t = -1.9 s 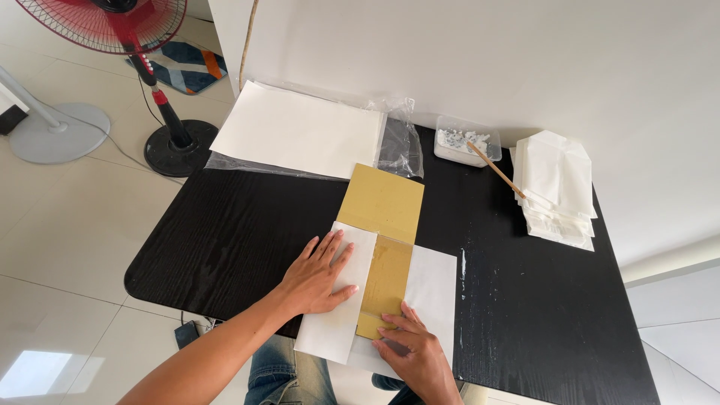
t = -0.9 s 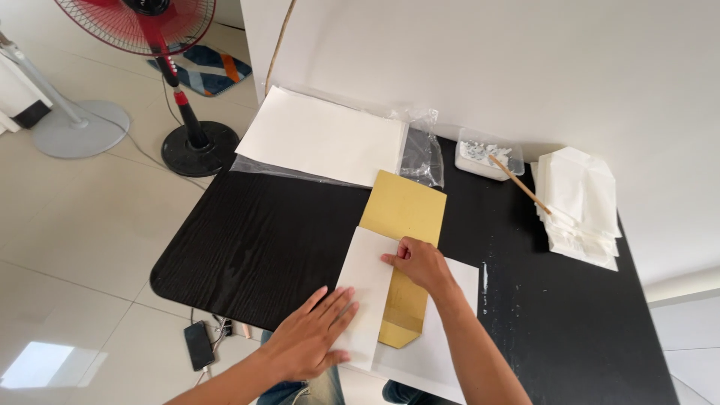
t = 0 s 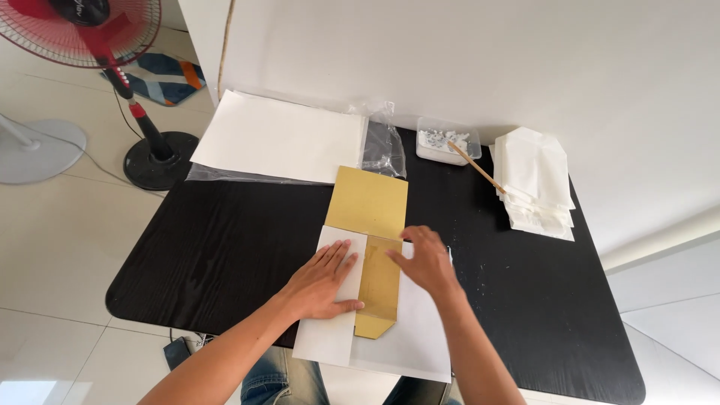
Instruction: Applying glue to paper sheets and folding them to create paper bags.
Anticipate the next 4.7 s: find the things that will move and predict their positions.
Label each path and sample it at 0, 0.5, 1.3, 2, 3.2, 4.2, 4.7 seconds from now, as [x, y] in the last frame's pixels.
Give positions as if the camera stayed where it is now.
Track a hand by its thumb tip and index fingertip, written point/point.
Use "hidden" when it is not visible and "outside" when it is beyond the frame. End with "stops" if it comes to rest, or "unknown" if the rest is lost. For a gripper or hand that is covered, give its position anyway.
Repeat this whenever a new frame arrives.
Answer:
left hand: [364, 310]/[356, 259] [364, 304]/[356, 258] [342, 314]/[345, 262] [370, 346]/[376, 294] [359, 295]/[355, 252] [339, 289]/[336, 256] [330, 285]/[330, 258]
right hand: [392, 254]/[401, 240] [410, 255]/[428, 258] [411, 268]/[427, 244] [425, 271]/[453, 281] [426, 287]/[441, 307] [436, 279]/[455, 266] [378, 321]/[397, 292]

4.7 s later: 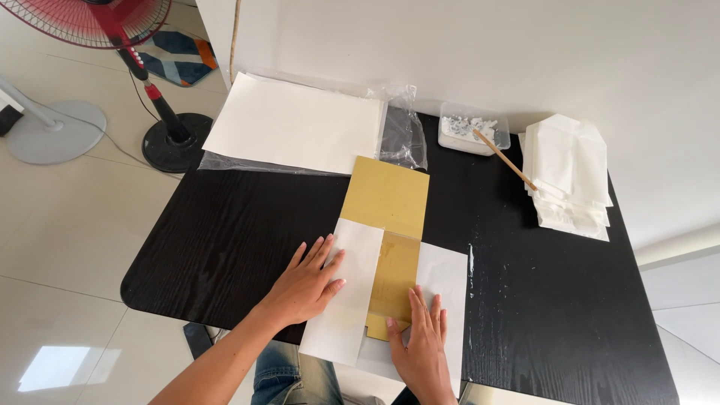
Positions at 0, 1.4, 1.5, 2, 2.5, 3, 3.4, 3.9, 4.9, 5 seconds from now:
white paper sheet with folded sides: [389, 300] [387, 301] [388, 302] [382, 323] [381, 312] [371, 297] [372, 297] [374, 298] [380, 280] [379, 282]
yellow cardboard template: [382, 235] [380, 238] [380, 238] [380, 238] [380, 238] [380, 238] [380, 238] [385, 230] [392, 217] [392, 218]
left hand: [342, 281]/[343, 252] [378, 313]/[383, 265] [377, 313]/[383, 264] [368, 340]/[380, 284] [375, 317]/[380, 271] [386, 317]/[380, 250] [390, 311]/[385, 258] [380, 306]/[385, 262] [396, 272]/[392, 243] [398, 267]/[392, 246]
right hand: [391, 320]/[411, 290] [397, 333]/[425, 302] [431, 352]/[451, 376] [456, 347]/[449, 368] [426, 293]/[414, 301] [381, 275]/[395, 301] [391, 281]/[396, 295] [408, 301]/[409, 273] [395, 372]/[397, 358] [372, 357]/[367, 321]

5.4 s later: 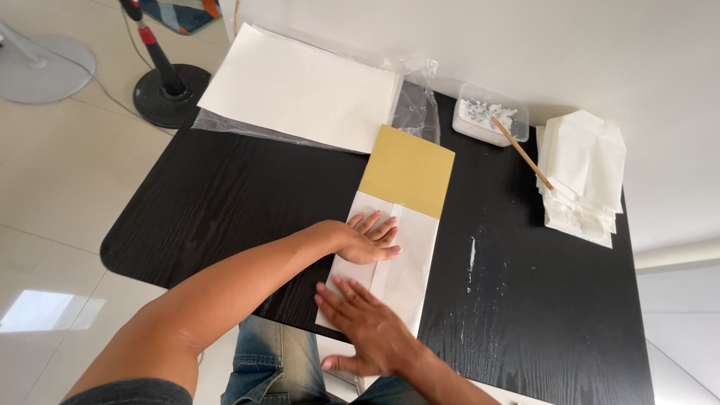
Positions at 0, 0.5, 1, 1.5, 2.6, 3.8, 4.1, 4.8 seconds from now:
white paper sheet with folded sides: [379, 266] [371, 266] [365, 259] stops
wooden glue brush: [522, 153] [522, 153] [522, 153] [522, 153] [522, 153] [543, 127] [544, 130] [556, 126]
left hand: [399, 252]/[397, 231] [377, 269]/[392, 229] [387, 250]/[384, 214] [379, 251]/[381, 218] [429, 277]/[443, 242] [415, 258]/[438, 239] stops
right hand: [321, 366]/[315, 298] [362, 347]/[381, 307] [373, 348]/[393, 307] [415, 339]/[446, 301] [533, 266]/[544, 260] [563, 124]/[553, 129] [566, 126]/[556, 129] [586, 122]/[574, 125]

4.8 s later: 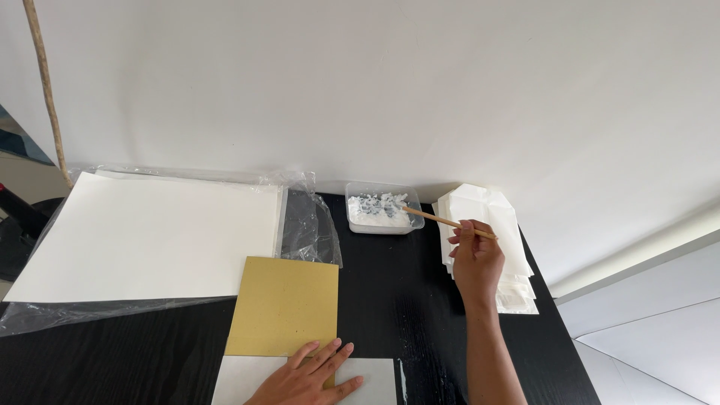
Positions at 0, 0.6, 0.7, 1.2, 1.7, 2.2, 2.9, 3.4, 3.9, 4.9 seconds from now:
wooden glue brush: [446, 222] [447, 222] [446, 222] [439, 226] [540, 280] outside outside outside outside outside
left hand: outside/[364, 378] outside/[363, 379] outside/[363, 379] outside/[364, 380] outside/[362, 383] outside/[365, 387] outside/[367, 387] outside/[367, 386] outside/[367, 384] outside/[382, 383]
right hand: [467, 223]/[459, 224] [470, 221]/[460, 225] [466, 223]/[456, 227] [462, 224]/[449, 230] [596, 310]/[588, 315] outside outside outside outside outside

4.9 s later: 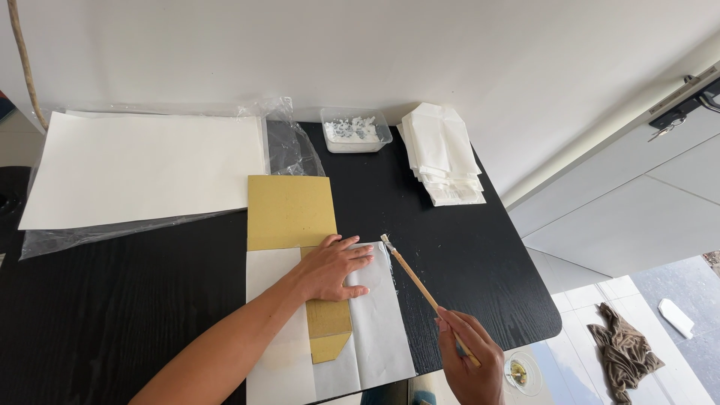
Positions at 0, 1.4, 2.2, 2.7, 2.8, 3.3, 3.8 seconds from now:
wooden glue brush: [430, 300] [444, 317] [439, 321] [467, 340] [462, 325] [435, 303] [442, 322]
right hand: [441, 326]/[438, 311] [467, 332]/[462, 333] [457, 347]/[452, 333] [492, 363]/[481, 352] [485, 355]/[478, 338] [452, 329]/[445, 312] [461, 349]/[452, 335]

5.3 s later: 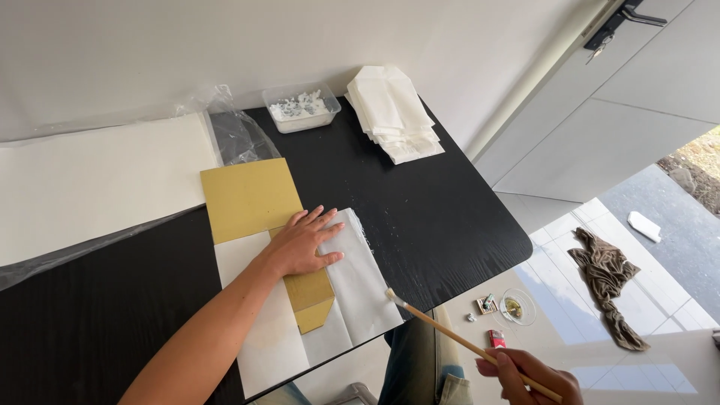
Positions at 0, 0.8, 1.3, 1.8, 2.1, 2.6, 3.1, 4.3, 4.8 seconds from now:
wooden glue brush: [471, 347] [362, 107] [345, 93] [347, 93] [346, 92] [343, 96] [414, 117] [444, 345] [465, 370]
right hand: [498, 354]/[485, 354] [374, 113]/[373, 109] [350, 97]/[349, 94] [350, 94]/[347, 93] [352, 93]/[349, 93] [347, 97]/[345, 99] [446, 112]/[439, 119] [472, 376]/[462, 365] outside/[504, 400]

